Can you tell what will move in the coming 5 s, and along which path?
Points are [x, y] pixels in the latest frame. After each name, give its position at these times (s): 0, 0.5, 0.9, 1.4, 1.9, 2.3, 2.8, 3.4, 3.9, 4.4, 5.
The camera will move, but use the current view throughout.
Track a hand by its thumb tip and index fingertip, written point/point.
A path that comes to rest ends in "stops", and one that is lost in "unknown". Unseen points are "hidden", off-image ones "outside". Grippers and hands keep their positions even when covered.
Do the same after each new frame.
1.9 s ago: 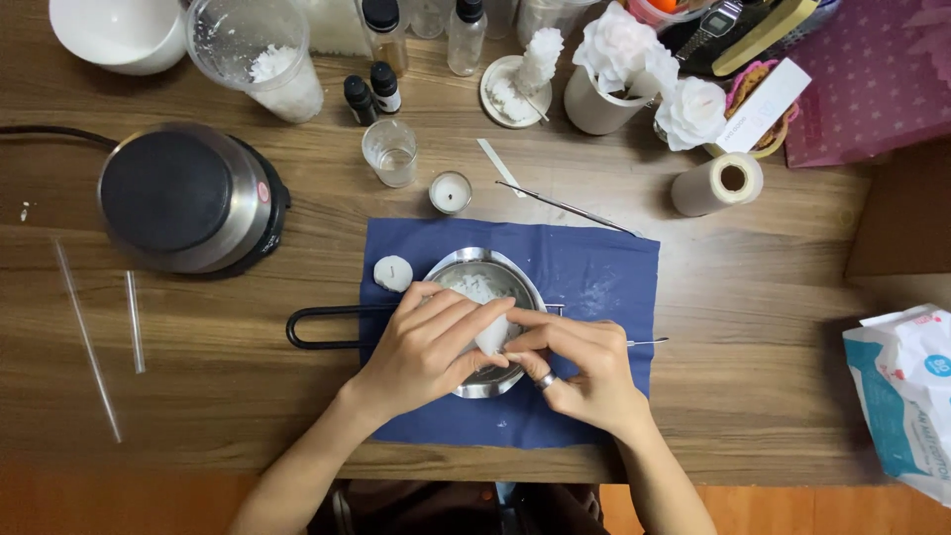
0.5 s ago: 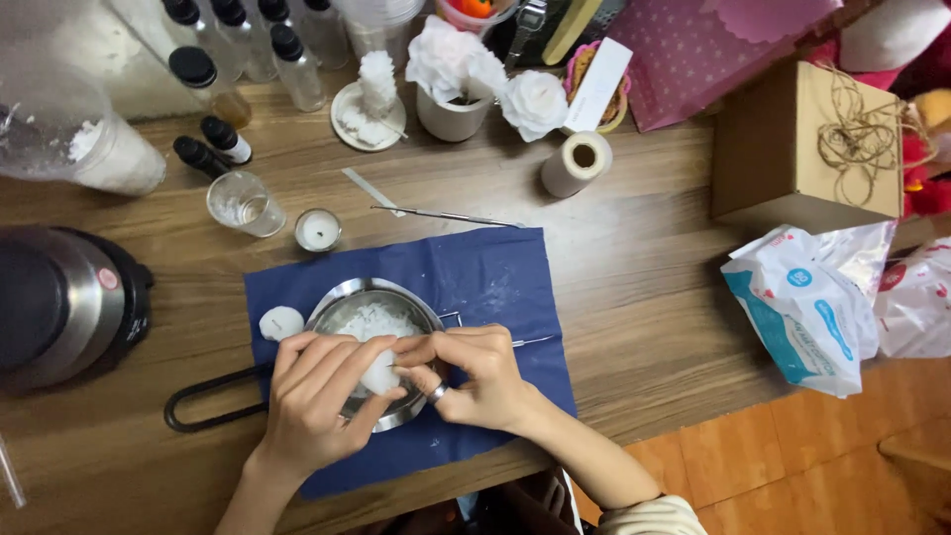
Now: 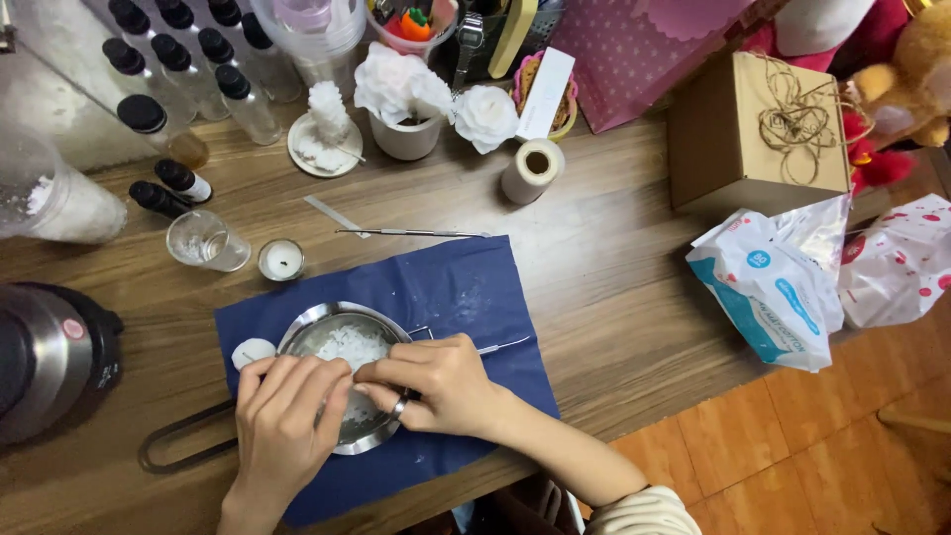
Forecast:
white wax piece: [343, 381] [339, 370] [343, 372] [337, 381] [336, 367] [321, 370] [337, 372] [326, 367] [332, 370] [318, 374] [333, 373]
thin metal spatula with spoon end: [441, 361] [441, 359] [442, 356] [416, 361] [423, 373] [433, 361] [438, 363] [437, 357] [420, 364] [410, 371] [414, 372]
left hand: [344, 374]/[347, 374] [350, 371]/[356, 346] [334, 374]/[350, 351] [347, 375]/[346, 367] [334, 375]/[341, 356] [339, 373]/[339, 340] [363, 376]/[351, 345] [355, 387]/[355, 340] [337, 380]/[352, 338] [348, 386]/[335, 346] [342, 383]/[343, 359]
right hand: [363, 381]/[361, 380] [392, 363]/[359, 354] [371, 365]/[363, 355] [375, 387]/[355, 351] [357, 402]/[356, 358] [386, 367]/[368, 365] [395, 377]/[382, 374] [379, 375]/[357, 352] [380, 371]/[355, 360] [372, 377]/[346, 364] [386, 380]/[360, 369]

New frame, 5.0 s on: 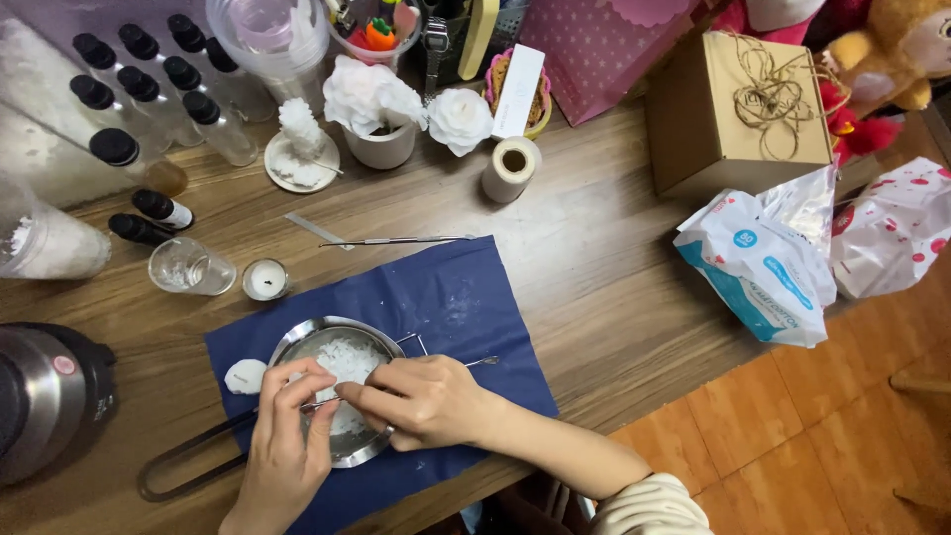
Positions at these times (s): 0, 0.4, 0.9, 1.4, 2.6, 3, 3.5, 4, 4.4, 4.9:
white wax piece: [321, 391] [319, 393] [320, 396] [317, 405] [300, 342] [305, 384] [305, 397] [307, 402] [310, 403] [321, 397]
thin metal spatula with spoon end: [401, 383] [398, 387] [401, 386] [401, 388] [424, 326] [432, 355] [435, 364] [433, 366] [432, 370] [432, 385]
left hand: [330, 401]/[329, 377] [330, 404]/[321, 384] [333, 406]/[320, 384] [328, 408]/[326, 397] [305, 345]/[264, 323] [301, 389]/[291, 378] [303, 406]/[290, 396] [317, 394]/[295, 395] [318, 398]/[303, 392] [336, 392]/[311, 393]
right hand: [373, 394]/[347, 386] [398, 396]/[346, 384] [397, 400]/[346, 388] [376, 394]/[344, 390] [381, 334]/[380, 327] [399, 360]/[385, 355] [397, 376]/[376, 369] [393, 379]/[378, 371] [395, 382]/[381, 376] [390, 395]/[381, 396]

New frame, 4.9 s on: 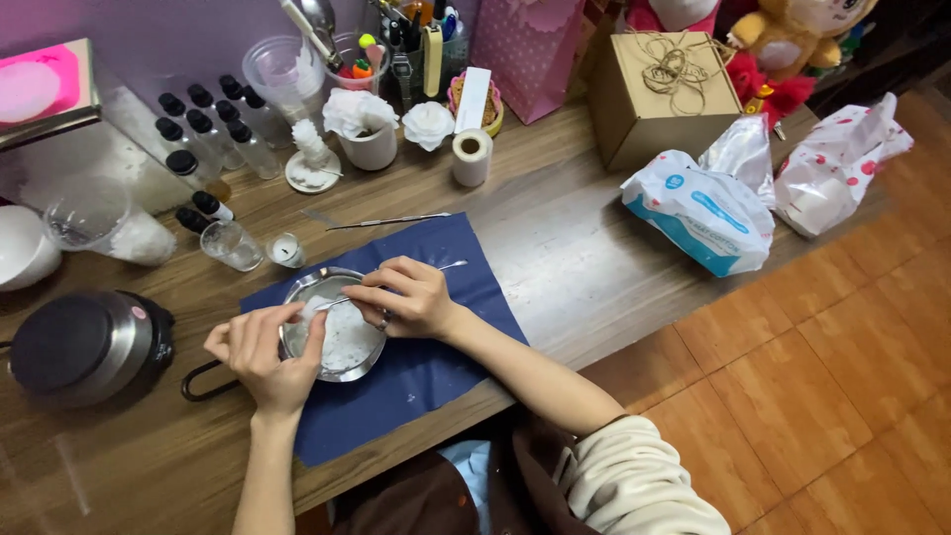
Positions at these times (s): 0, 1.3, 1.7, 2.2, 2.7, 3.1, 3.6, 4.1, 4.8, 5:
left hand: [324, 309]/[304, 307] [307, 314]/[277, 311] [309, 317]/[291, 316] [313, 306]/[306, 297] [316, 312]/[304, 300] [331, 320]/[311, 289] [344, 318]/[327, 297] stops
right hand: [357, 292]/[350, 292] [356, 290]/[352, 292] [356, 289]/[352, 291] [355, 292]/[353, 292] [355, 298]/[352, 296] [366, 304]/[355, 302] [359, 308]/[353, 306] stops

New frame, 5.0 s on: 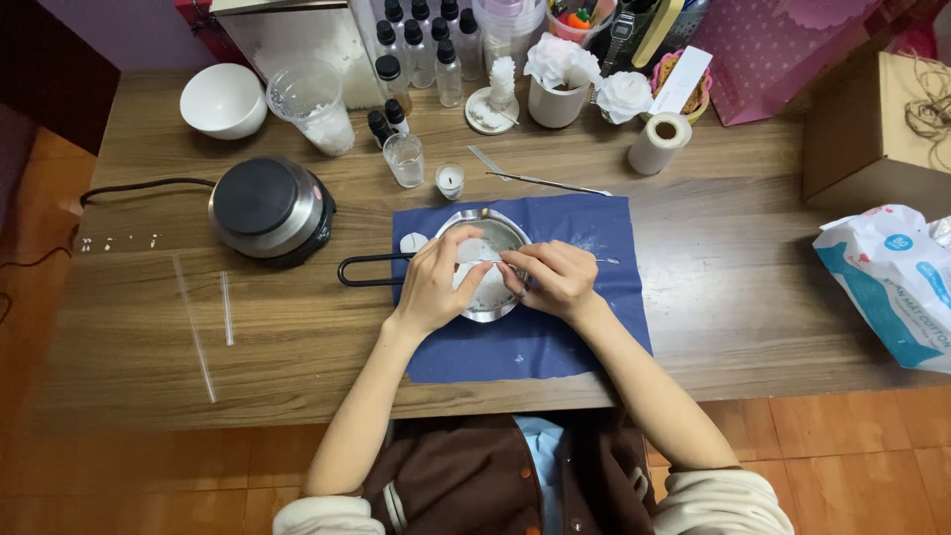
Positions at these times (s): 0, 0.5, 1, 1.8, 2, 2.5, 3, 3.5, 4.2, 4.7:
left hand: [491, 261]/[479, 231] [487, 259]/[477, 235] [489, 260]/[477, 237] [493, 257]/[479, 236] [494, 258]/[480, 237] [494, 256]/[478, 240] [491, 256]/[474, 253] [497, 262]/[469, 228] [495, 267]/[475, 237] [492, 265]/[478, 244]

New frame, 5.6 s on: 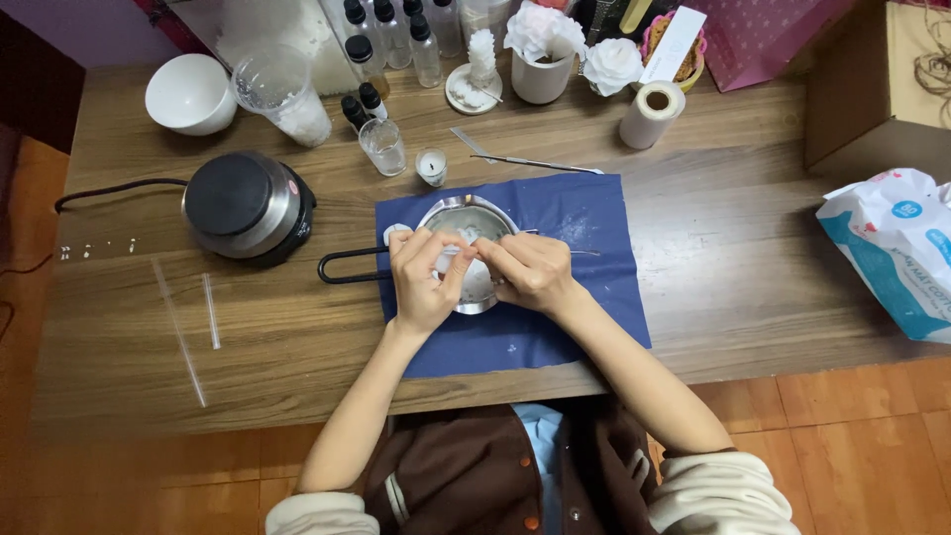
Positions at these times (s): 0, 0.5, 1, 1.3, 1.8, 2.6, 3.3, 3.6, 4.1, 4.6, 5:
white wax piece: [447, 257] [442, 245] [444, 243] [451, 248] [452, 236] [448, 229] [449, 239] [451, 242] [453, 245] [455, 250] [453, 256]
left hand: [478, 247]/[466, 253] [477, 243]/[457, 231] [462, 242]/[461, 231] [467, 247]/[475, 235] [466, 238]/[464, 220] [456, 235]/[457, 206] [476, 246]/[465, 215] [478, 247]/[471, 212] [475, 248]/[470, 225] [478, 250]/[476, 237] [477, 256]/[476, 248]
right hand: [492, 250]/[476, 250] [488, 246]/[489, 241] [494, 241]/[495, 240] [498, 234]/[492, 233] [505, 236]/[497, 233] [495, 232]/[479, 235] [486, 246]/[480, 247] [489, 248]/[479, 249] [495, 249]/[477, 252] [501, 260]/[479, 250] [501, 265]/[484, 252]

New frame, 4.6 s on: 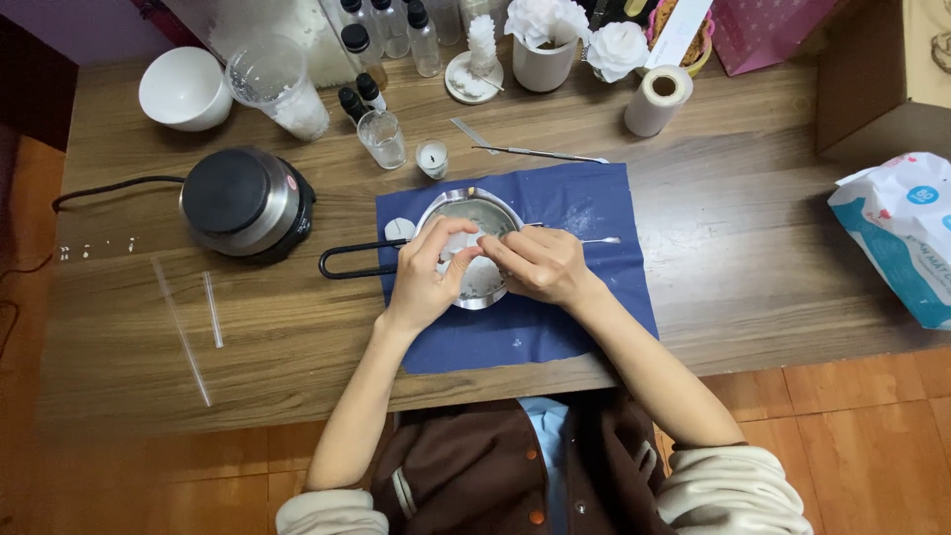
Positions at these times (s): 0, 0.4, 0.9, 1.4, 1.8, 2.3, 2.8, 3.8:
white wax piece: [458, 244] [456, 250] [454, 254] [445, 240] [451, 240] [448, 240] [442, 238] [434, 235]
thin metal spatula with spoon end: [536, 244] [541, 245] [541, 247] [528, 234] [524, 239] [520, 241] [516, 244] [512, 243]
left hand: [481, 243]/[478, 230] [480, 249]/[479, 241] [476, 252]/[474, 249] [478, 248]/[461, 228] [483, 246]/[467, 226] [477, 240]/[461, 225] [473, 235]/[457, 221] [466, 235]/[443, 218]
right hand: [505, 253]/[482, 243] [504, 258]/[487, 245] [502, 262]/[486, 245] [496, 237]/[496, 234] [491, 242]/[489, 243] [491, 242]/[485, 244] [488, 240]/[482, 242] [481, 241]/[482, 244]

